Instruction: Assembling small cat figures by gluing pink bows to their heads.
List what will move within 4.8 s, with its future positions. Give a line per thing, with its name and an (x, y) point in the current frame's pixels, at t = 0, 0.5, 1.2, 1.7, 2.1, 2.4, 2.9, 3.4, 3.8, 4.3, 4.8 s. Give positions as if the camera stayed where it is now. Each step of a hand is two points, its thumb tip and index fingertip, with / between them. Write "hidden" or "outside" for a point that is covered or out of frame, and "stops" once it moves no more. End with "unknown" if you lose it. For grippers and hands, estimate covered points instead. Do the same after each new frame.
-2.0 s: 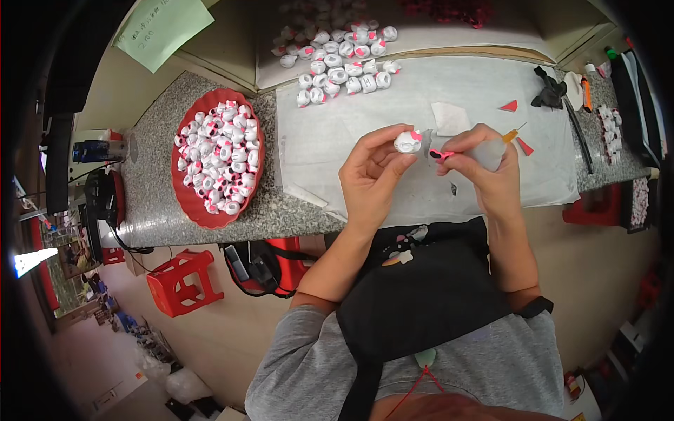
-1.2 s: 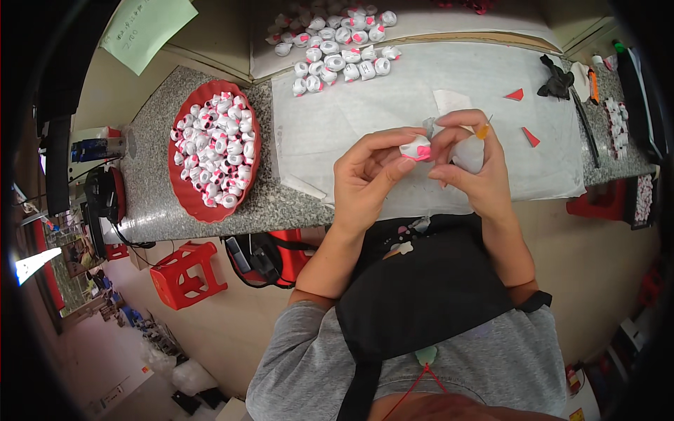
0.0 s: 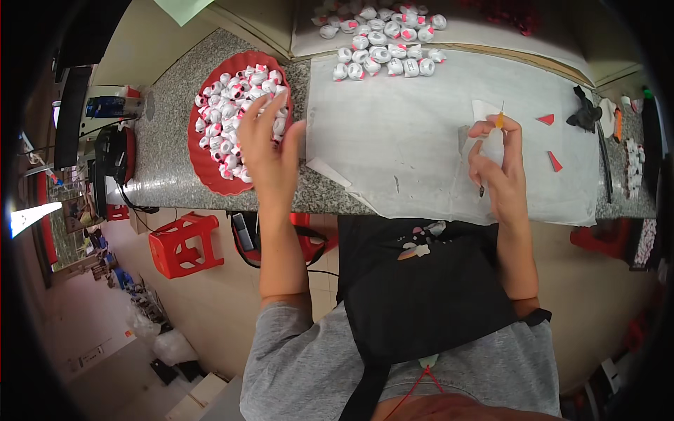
translucent glue bottle with orange nozzle: (492, 147) (523, 158) (523, 188) (519, 191) (519, 191) (520, 190) (520, 190) (526, 32) (510, 16) (510, 159) (501, 160)
white cat head with pink bow: (427, 66) (439, 77) (447, 127) (446, 128) (450, 131) (451, 134) (454, 132) (435, 124) (436, 121) (457, 139) (459, 151)
left hand: (296, 121)/(286, 97) (436, 94)/(435, 72) (445, 146)/(439, 108) (445, 147)/(438, 109) (450, 151)/(443, 113) (452, 155)/(446, 116) (452, 151)/(451, 118) (436, 141)/(427, 107) (436, 138)/(426, 106) (449, 152)/(452, 122) (451, 165)/(453, 138)
right hand: (478, 162)/(483, 121) (521, 171)/(519, 142) (494, 198)/(536, 176) (493, 203)/(531, 183) (493, 201)/(532, 182) unknown

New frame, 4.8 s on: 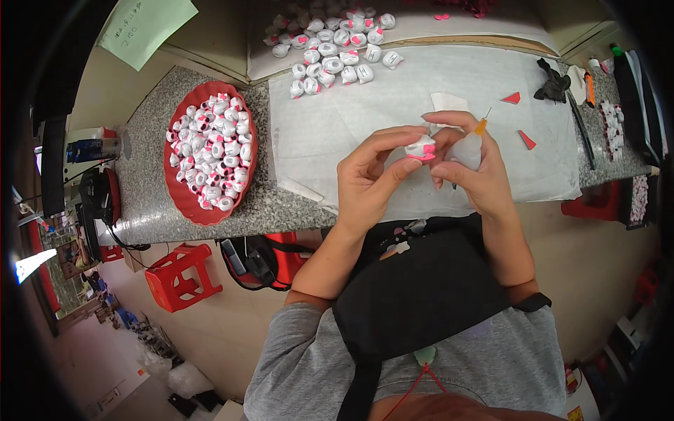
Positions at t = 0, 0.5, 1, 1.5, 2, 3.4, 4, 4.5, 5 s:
translucent glue bottle with orange nozzle: (468, 149) (467, 157) (469, 161) (472, 158) (423, 168) (497, 206) (495, 206) (492, 204) (490, 202)
white cat head with pink bow: (420, 148) (425, 159) (429, 157) (428, 154) (328, 176) hidden hidden hidden hidden
white cat head with pink bow: (392, 59) (392, 59) (392, 59) (392, 59) (392, 59) (404, 147) (408, 149) (409, 150) (391, 142)
left hand: (416, 163)/(414, 136) (416, 172)/(417, 146) (422, 171)/(425, 146) (416, 171)/(420, 144) (335, 184)/(324, 169) (405, 166)/(393, 124) (411, 169)/(401, 127) (416, 170)/(406, 133) unknown
right hand: (435, 163)/(433, 130) (429, 174)/(430, 144) (433, 173)/(434, 147) (440, 170)/(433, 141) (395, 185)/(387, 140) (462, 223)/(514, 194) (463, 219)/(514, 196) (463, 221)/(506, 192) (457, 214)/(505, 187)

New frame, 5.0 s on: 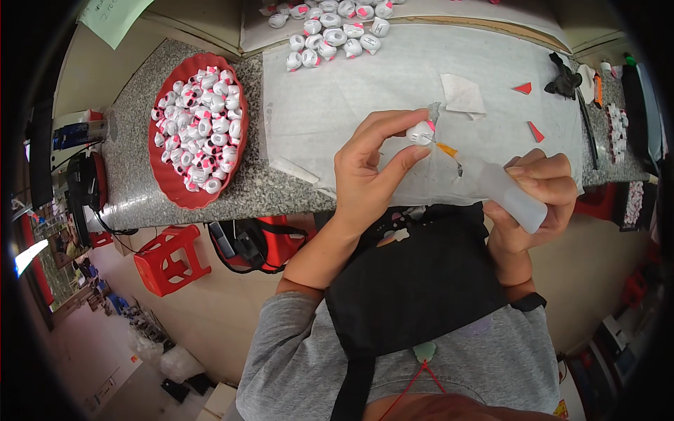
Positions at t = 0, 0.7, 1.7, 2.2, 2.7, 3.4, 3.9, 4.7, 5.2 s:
translucent glue bottle with orange nozzle: (508, 196) (504, 68) (493, 145) (483, 152) (482, 161) (482, 161) (469, 147) (522, 134) (526, 183)
white cat head with pink bow: (401, 121) (374, 108) (419, 126) (431, 145) (436, 158) (436, 157) (420, 147) hidden hidden
white cat head with pink bow: outside outside outside outside outside outside outside outside (408, 132)
tiny pink and black sunglasses: hidden hidden (431, 146) (428, 154) (432, 168) (435, 167) (427, 155) hidden hidden
right hand: (471, 206)/(525, 182) (501, 77)/(506, 60) (448, 150)/(454, 141) (443, 158)/(455, 125) (438, 173)/(439, 143) (437, 171)/(441, 141) (429, 155)/(425, 118) (520, 146)/(514, 111) (513, 191)/(548, 163)

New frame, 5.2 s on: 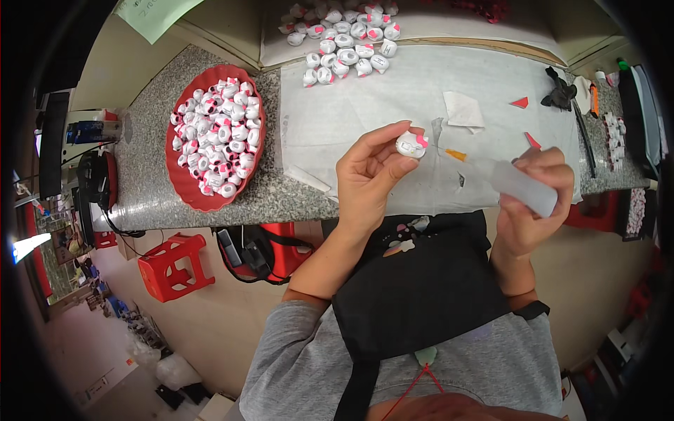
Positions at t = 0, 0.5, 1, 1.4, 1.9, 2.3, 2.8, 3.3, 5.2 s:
translucent glue bottle with orange nozzle: (517, 185) (486, 208) (492, 209) (491, 211) (487, 205) (500, 75) (471, 6) (492, 20) (473, 177)
white cat head with pink bow: (412, 144) (411, 149) (412, 151) (414, 151) (415, 149) (358, 125) (369, 125) (393, 133) (431, 175)
tiny pink and black sunglasses: hidden hidden hidden hidden hidden hidden hidden (478, 27) (430, 184)
left hand: (414, 161)/(400, 121) (413, 168)/(402, 126) (416, 169)/(405, 130) (417, 170)/(407, 132) (419, 168)/(414, 137) (367, 143)/(350, 112) (376, 143)/(359, 112) (400, 151)/(385, 118) (422, 185)/(426, 165)
right hand: (506, 193)/(537, 167) (457, 226)/(502, 201) (464, 222)/(508, 200) (462, 226)/(506, 202) (457, 220)/(501, 194) (496, 85)/(504, 67) (467, 12)/outside (483, 23)/(485, 12) (433, 189)/(435, 164)

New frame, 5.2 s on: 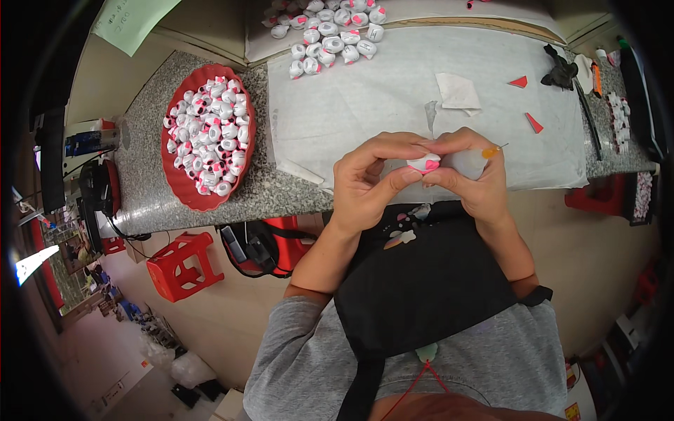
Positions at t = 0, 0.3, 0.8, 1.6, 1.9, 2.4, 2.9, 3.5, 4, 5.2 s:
translucent glue bottle with orange nozzle: (470, 162) (470, 162) (465, 163) (465, 150) (489, 106) (450, 166) (453, 165) (436, 144) (486, 3) (525, 36)
white cat head with pink bow: (423, 162) (424, 161) (424, 157) (426, 154) (402, 134) (399, 141) (404, 139) (386, 144) hidden hidden
tiny pink and black sunglasses: (423, 172) (424, 171) (421, 165) (426, 163) (404, 143) hidden hidden (387, 155) hidden hidden
folded white tissue: (457, 92) (457, 92) (457, 92) (457, 92) (454, 91) (397, 141) (405, 138) (451, 111) stops
left hand: (415, 173)/(418, 152) (415, 170)/(417, 151) (414, 168)/(416, 142) (415, 168)/(419, 141) (399, 153)/(395, 123) (399, 154)/(396, 126) (397, 148)/(393, 119) (380, 159)/(376, 130) (242, 95)/(230, 72) outside
right hand: (428, 177)/(428, 150) (429, 174)/(429, 146) (428, 169)/(426, 140) (431, 164)/(427, 136) (465, 113)/(461, 87) (434, 155)/(413, 141) (430, 154)/(422, 137) (401, 157)/(395, 126) (477, 8)/outside (507, 37)/(507, 20)

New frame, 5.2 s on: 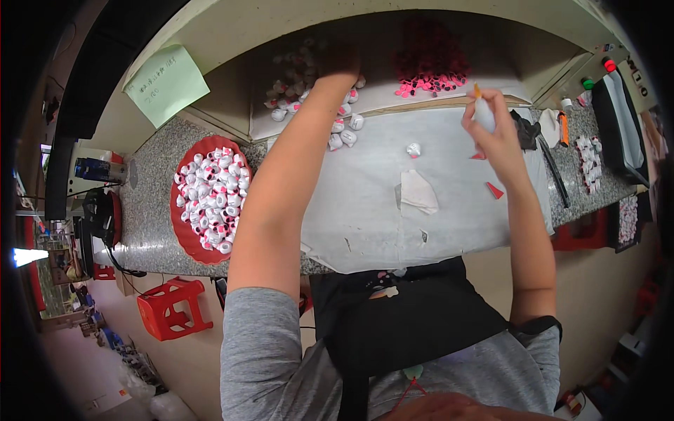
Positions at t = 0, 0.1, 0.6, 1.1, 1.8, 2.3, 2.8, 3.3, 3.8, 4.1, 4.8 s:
translucent glue bottle with orange nozzle: (483, 115) (471, 145) (468, 208) (430, 261) (425, 264) (429, 265) (431, 258) (433, 250) (411, 82) (421, 77) (444, 209)
white cat head with pink bow: hidden hidden (367, 200) (366, 215) (373, 217) (374, 218) (378, 222) (367, 213) (329, 204) (337, 204) (393, 223)
white cat head with pink bow: (414, 151) (416, 145) (428, 149) stops
left hand: (349, 53)/(345, 46) (351, 52)/(350, 44) (371, 211)/(371, 188) (369, 229)/(358, 199) (375, 231)/(366, 201) (376, 233)/(367, 202) (380, 236)/(373, 208) (369, 227)/(362, 200) (334, 217)/(319, 192) (342, 216)/(329, 190) (395, 239)/(387, 207)
right hand: (467, 119)/(468, 101) (464, 150)/(466, 130) (462, 222)/(468, 195) (408, 273)/(441, 250) (403, 275)/(434, 253) (401, 276)/(437, 257) unknown

